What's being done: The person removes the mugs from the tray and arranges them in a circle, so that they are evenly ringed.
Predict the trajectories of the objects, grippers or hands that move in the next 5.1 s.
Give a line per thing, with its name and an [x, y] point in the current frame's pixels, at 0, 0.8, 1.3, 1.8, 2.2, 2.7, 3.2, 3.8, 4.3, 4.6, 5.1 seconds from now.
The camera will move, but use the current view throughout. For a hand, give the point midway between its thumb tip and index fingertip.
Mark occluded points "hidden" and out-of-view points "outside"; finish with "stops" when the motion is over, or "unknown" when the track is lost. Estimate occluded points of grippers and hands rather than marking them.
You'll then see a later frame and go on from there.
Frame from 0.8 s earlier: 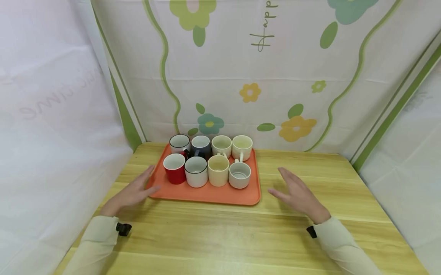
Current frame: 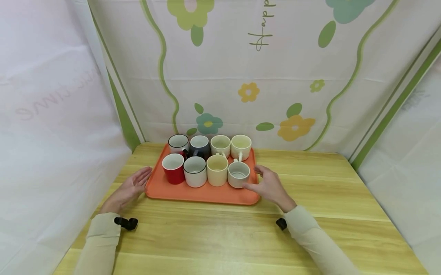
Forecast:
short off-white cup: [238, 175] [239, 174] [239, 175] [240, 177] [251, 177] [275, 169] [280, 169] stops
right hand: [247, 176] [237, 174] [237, 173] [239, 176] [251, 176] [278, 167] [285, 167] [285, 167] [288, 160] [276, 159] [246, 162]

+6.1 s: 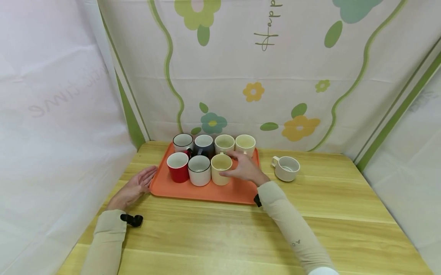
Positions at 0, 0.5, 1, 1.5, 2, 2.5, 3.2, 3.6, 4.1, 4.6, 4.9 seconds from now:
pale yellow mug: [221, 169] [221, 169] [223, 172] [229, 176] [256, 174] [302, 165] [322, 164] [317, 163] [310, 164] stops
right hand: [222, 164] [220, 164] [220, 166] [228, 170] [256, 168] [304, 158] [327, 156] [321, 156] [314, 157] [311, 156] [312, 154]

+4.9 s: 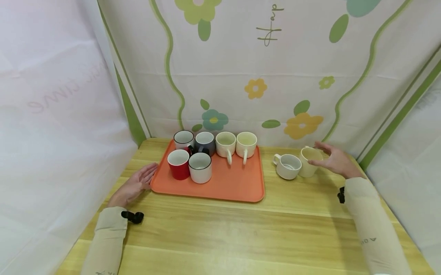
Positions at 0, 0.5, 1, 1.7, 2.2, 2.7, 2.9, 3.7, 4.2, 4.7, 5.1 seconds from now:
white mug with black rim: [200, 167] [200, 167] [200, 167] [200, 167] [200, 168] [200, 168] [200, 170] [238, 183] [291, 194] [326, 192] [337, 179]
right hand: [314, 152] [296, 147] [255, 151] [209, 162] [200, 164] [199, 165] [200, 166] [239, 179] [294, 189] [332, 187] [346, 175]

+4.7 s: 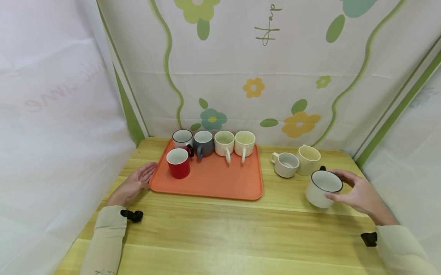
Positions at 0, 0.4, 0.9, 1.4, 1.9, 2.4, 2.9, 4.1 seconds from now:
white mug with black rim: [324, 189] [334, 176] [333, 168] stops
right hand: [330, 185] [342, 173] [341, 165] [336, 166] [336, 164] [328, 150] [275, 147] [180, 156]

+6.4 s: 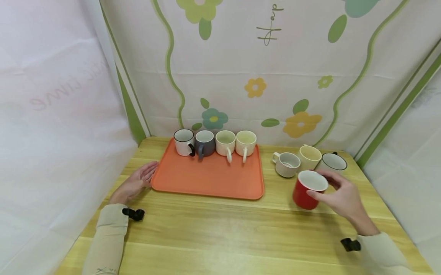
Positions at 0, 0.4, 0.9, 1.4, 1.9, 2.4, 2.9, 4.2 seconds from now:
red mug: [309, 190] [347, 190] [352, 187] [350, 185] stops
cream mug with large loop handle: [246, 143] [246, 143] [246, 143] [246, 143] [246, 143] [246, 143] [246, 143] [247, 152]
right hand: [314, 184] [357, 185] [362, 183] [359, 182] [354, 170] [289, 164] [248, 157] [252, 154]

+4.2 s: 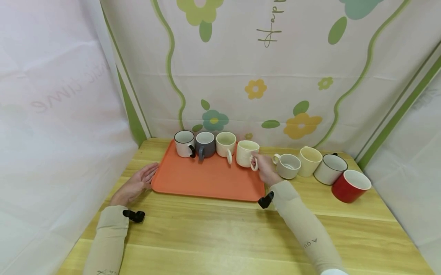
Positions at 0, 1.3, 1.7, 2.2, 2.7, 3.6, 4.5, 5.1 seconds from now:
cream mug with large loop handle: [247, 154] hidden hidden [352, 206] stops

